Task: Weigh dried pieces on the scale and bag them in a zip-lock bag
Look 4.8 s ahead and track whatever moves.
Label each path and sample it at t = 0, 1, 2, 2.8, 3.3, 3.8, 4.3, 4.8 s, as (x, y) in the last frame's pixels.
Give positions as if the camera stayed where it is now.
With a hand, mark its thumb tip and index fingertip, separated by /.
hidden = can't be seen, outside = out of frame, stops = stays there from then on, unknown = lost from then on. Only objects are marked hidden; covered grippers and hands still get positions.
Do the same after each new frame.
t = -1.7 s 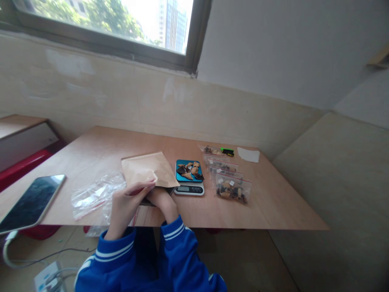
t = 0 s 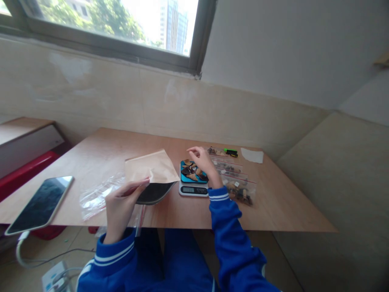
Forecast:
kraft paper pouch: (152, 170) (154, 173) (154, 172) (152, 170) (151, 164) stops
clear zip-lock bag: (125, 217) (125, 217) (125, 217) (125, 217) (125, 217) (139, 208) (157, 206) (200, 200)
left hand: (147, 184)/(146, 181) (156, 188)/(156, 185) (156, 186)/(155, 183) (154, 186)/(154, 183) (150, 184)/(154, 180) (142, 195)/(137, 192) unknown
right hand: (191, 154)/(186, 153) (141, 183)/(134, 173) (191, 190)/(188, 189) (186, 180)/(183, 176) (206, 178)/(201, 177) (207, 181)/(201, 179) (211, 181)/(204, 180) (182, 195)/(178, 192)

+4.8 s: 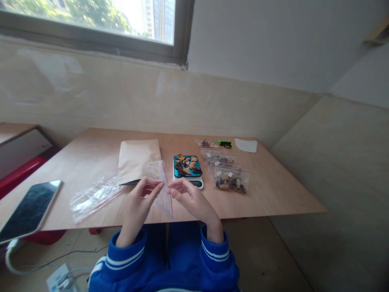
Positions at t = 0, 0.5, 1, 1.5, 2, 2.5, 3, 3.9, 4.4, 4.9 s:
clear zip-lock bag: (156, 191) (175, 180) (193, 176) (176, 171) (168, 161) (166, 161) (165, 163) stops
bunch of brown dried pieces: (185, 168) (185, 168) (185, 168) (185, 168) (184, 166) (185, 162) (170, 166) hidden hidden hidden
left hand: (163, 185)/(159, 187) (158, 183)/(155, 187) (172, 196)/(182, 181) (170, 197)/(174, 195) (161, 188)/(165, 185) (163, 189)/(163, 184) (166, 189)/(167, 186) (160, 188)/(162, 188) stops
right hand: (172, 189)/(169, 187) (190, 180)/(191, 184) (200, 176)/(201, 180) (191, 173)/(187, 174) (180, 173)/(175, 167) (182, 163)/(180, 157) (170, 172)/(167, 165) (180, 172)/(176, 168) (181, 172)/(176, 165) (181, 169)/(177, 166)

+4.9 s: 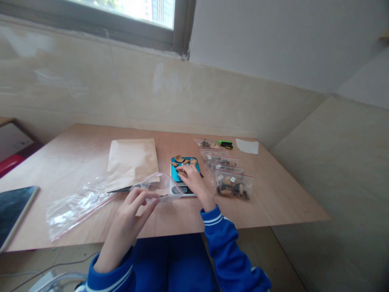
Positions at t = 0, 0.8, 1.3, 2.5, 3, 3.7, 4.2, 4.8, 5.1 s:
curved brown dried piece: (178, 158) (178, 158) (178, 158) (178, 161) (154, 187) hidden hidden hidden hidden
small bunch of dried bits: hidden hidden hidden hidden hidden (189, 162) (189, 160) (158, 188) (153, 189)
right hand: (179, 174)/(174, 170) (175, 171)/(168, 165) (178, 167)/(170, 166) (177, 162)/(173, 159) (167, 166)/(163, 162) (186, 164)/(183, 161) (185, 159)/(184, 156) (164, 176)/(159, 167) (183, 167)/(180, 162)

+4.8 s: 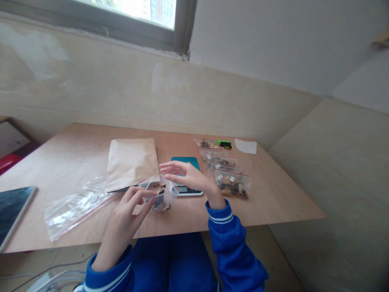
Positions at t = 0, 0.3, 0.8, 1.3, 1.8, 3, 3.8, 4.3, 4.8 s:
clear zip-lock bag: (158, 194) (156, 194) (156, 194) (144, 191) (145, 192) (158, 194) (171, 195) (176, 197) (173, 201)
dark dried piece: hidden (189, 166) (180, 168) (174, 177) (167, 185) hidden hidden hidden hidden
left hand: (153, 201)/(155, 197) (152, 202)/(154, 197) (153, 201)/(154, 197) (138, 200)/(139, 195) (139, 200)/(139, 196) (153, 202)/(156, 197) (165, 198)/(167, 186) (161, 190)/(158, 190) (149, 188)/(149, 187)
right hand: (166, 176)/(160, 167) (184, 167)/(180, 162) (185, 165)/(179, 161) (172, 179)/(166, 177) (164, 188)/(164, 186) (195, 171)/(192, 168) (182, 184)/(176, 182) (201, 182)/(192, 181) (198, 184)/(192, 186)

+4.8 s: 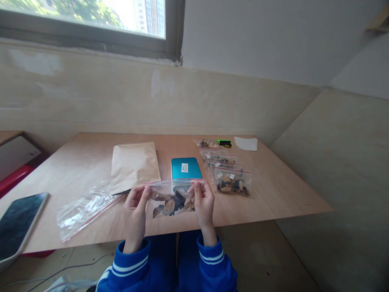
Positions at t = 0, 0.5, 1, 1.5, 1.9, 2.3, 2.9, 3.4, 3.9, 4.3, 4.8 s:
clear zip-lock bag: (173, 200) (169, 202) (168, 201) (169, 204) (169, 206) (170, 206) (168, 207) (170, 208) (168, 206) (166, 206) (165, 205)
left hand: (149, 188)/(150, 188) (144, 190)/(144, 192) (155, 195)/(155, 195) (161, 199)/(162, 197) (163, 202)/(165, 200) (164, 203)/(167, 202) (161, 202)/(162, 200) (164, 202)/(165, 199) (159, 199)/(161, 198) (155, 198)/(157, 196) (158, 198)/(158, 196)
right hand: (196, 182)/(191, 185) (196, 182)/(190, 188) (177, 191)/(177, 181) (174, 191)/(172, 197) (170, 196)/(169, 198) (170, 195)/(172, 198) (168, 198)/(168, 197) (171, 198)/(171, 202) (173, 195)/(169, 201) (174, 196)/(170, 198) (173, 195)/(170, 194)

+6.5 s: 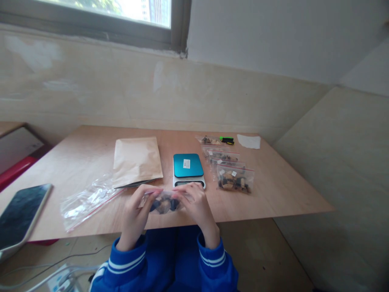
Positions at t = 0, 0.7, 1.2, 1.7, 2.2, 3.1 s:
clear zip-lock bag: (165, 201) (161, 201) (159, 201) (157, 200) (155, 199) (235, 181)
left hand: (156, 193)/(159, 192) (143, 190)/(151, 190) (140, 190)/(148, 189) (134, 189)/(146, 190) (127, 188)/(138, 188) (131, 187)/(131, 182)
right hand: (174, 193)/(173, 193) (176, 194)/(172, 194) (177, 192)/(173, 195) (181, 193)/(172, 193) (179, 194)/(171, 189) (244, 183)/(243, 182)

